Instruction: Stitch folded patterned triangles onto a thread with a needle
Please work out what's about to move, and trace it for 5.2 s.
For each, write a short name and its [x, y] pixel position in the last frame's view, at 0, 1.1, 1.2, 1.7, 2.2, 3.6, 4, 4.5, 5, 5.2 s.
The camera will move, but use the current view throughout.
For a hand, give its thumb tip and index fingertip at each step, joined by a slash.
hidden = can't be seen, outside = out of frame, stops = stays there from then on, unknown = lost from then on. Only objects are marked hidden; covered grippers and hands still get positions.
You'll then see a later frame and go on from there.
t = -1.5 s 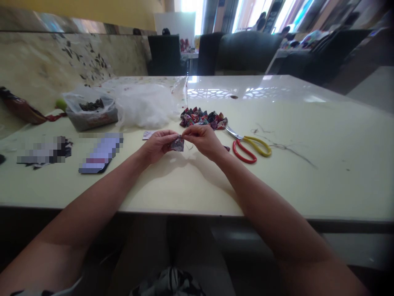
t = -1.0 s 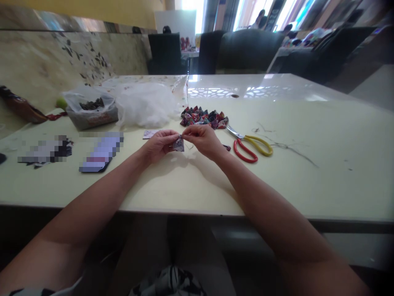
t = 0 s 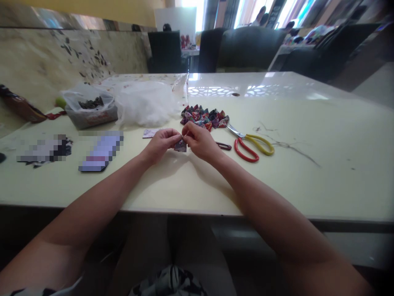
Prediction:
small folded patterned fabric piece: [180, 146] [184, 154] [184, 154] [182, 149] [182, 151] [173, 138] [173, 137] [179, 140] stops
sewing needle with thread: [183, 137] [184, 138] [184, 138] hidden hidden [221, 115] [227, 112] [186, 136] [186, 134] [186, 132]
left hand: [186, 136]/[180, 141] [191, 148]/[184, 149] [191, 147]/[184, 149] [188, 140]/[181, 143] [191, 145]/[182, 147] [171, 131]/[167, 134] [172, 130]/[167, 133] [179, 132]/[175, 134] stops
right hand: [184, 137]/[185, 137] [185, 131]/[187, 135] [185, 130]/[187, 134] [184, 136]/[186, 139] [183, 135]/[186, 139] [222, 99]/[213, 99] [222, 97]/[219, 105] [179, 132]/[186, 138] [181, 132]/[188, 136] [182, 131]/[188, 136]

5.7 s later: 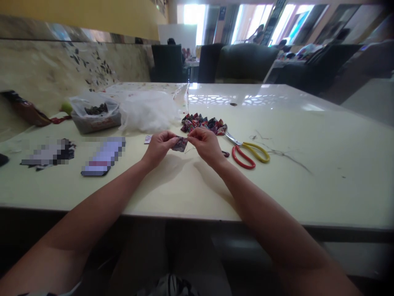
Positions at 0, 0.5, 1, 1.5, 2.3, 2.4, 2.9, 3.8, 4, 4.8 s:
small folded patterned fabric piece: [180, 145] [181, 145] [180, 145] [179, 145] [180, 145] [180, 146] [180, 148] [181, 146] [182, 149] [182, 153]
left hand: [181, 138]/[177, 141] [183, 140]/[179, 141] [183, 140]/[179, 142] [183, 141]/[179, 143] [183, 139]/[179, 140] [183, 139]/[178, 140] [182, 141]/[178, 142] [183, 139]/[178, 141] [185, 141]/[179, 144] [188, 147]/[183, 150]

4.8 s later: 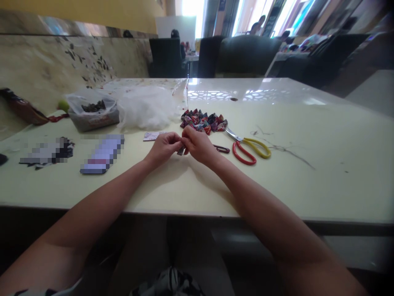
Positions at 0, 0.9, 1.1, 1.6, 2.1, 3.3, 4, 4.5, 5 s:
small folded patterned fabric piece: [181, 150] [183, 153] [184, 157] [177, 140] [170, 135] [180, 141] [180, 142] stops
sewing needle with thread: hidden hidden hidden [201, 128] [225, 122] [189, 132] [184, 135] stops
left hand: [187, 144]/[182, 147] [185, 147]/[182, 149] [186, 150]/[181, 153] [177, 134]/[172, 136] [167, 130]/[163, 132] [181, 135]/[176, 136] [182, 136]/[178, 137] stops
right hand: [182, 139]/[185, 141] [183, 142]/[185, 144] [180, 138]/[184, 141] [202, 108]/[209, 119] [228, 102]/[231, 113] [188, 130]/[193, 133] [184, 136]/[184, 139] stops

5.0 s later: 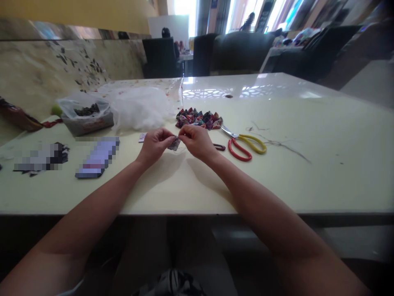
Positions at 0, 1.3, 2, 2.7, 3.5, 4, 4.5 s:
sewing needle with thread: [179, 136] [177, 139] [177, 138] [177, 139] [177, 136] [176, 137] [189, 130]
right hand: [180, 136]/[181, 140] [179, 138]/[180, 142] [178, 138]/[176, 141] [178, 138]/[176, 141] [177, 137]/[179, 138] [176, 137]/[178, 138] [173, 132]/[175, 139]

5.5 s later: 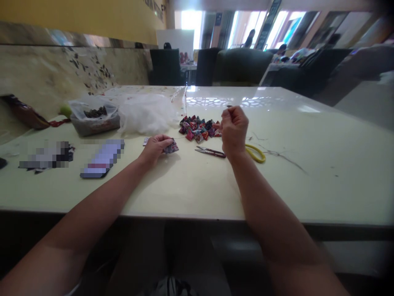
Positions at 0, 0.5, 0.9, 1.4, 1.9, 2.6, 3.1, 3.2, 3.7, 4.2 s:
small folded patterned fabric piece: [171, 147] [174, 146] [173, 150] [173, 149] [179, 149] [178, 145] [177, 146] [177, 145] [179, 149] [176, 143]
sewing needle with thread: [220, 123] [183, 149] [180, 151] [181, 152] [184, 153] stops
left hand: [176, 140]/[172, 141] [179, 137]/[175, 139] [181, 141]/[175, 144] [180, 138]/[175, 143] [183, 144]/[179, 138] [182, 140]/[180, 144] [182, 141]/[178, 147] [182, 140]/[178, 147] [182, 144]/[177, 151] [179, 142]/[172, 137]
right hand: [221, 108]/[223, 118] [179, 146]/[183, 149] [177, 148]/[181, 152] [177, 148]/[183, 153] [179, 143]/[184, 147] [180, 139]/[186, 144] [179, 141]/[183, 146] [178, 140]/[184, 147] [182, 142]/[185, 147] [182, 140]/[186, 145]

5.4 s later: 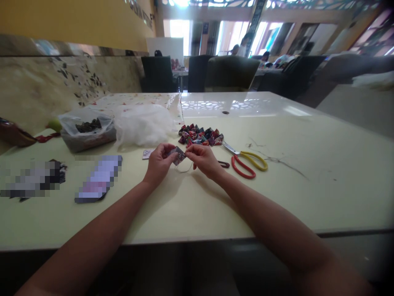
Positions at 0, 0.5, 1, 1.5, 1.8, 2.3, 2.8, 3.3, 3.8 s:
sewing needle with thread: [187, 164] [186, 164] [185, 164] [186, 151] [188, 156] [186, 157] [186, 164] stops
left hand: [179, 153]/[174, 149] [178, 151]/[173, 154] [178, 151]/[172, 151] [179, 151]/[178, 152] [180, 155]/[184, 157] [181, 154]/[178, 154] [185, 156]/[180, 155] [185, 155]/[182, 156] [180, 154]/[178, 156]
right hand: [185, 154]/[186, 158] [185, 155]/[186, 158] [181, 157]/[184, 160] [186, 147]/[188, 155] [188, 149]/[192, 154] [186, 152]/[186, 147] [182, 154]/[185, 156] [183, 153]/[189, 157] [188, 152]/[191, 155]

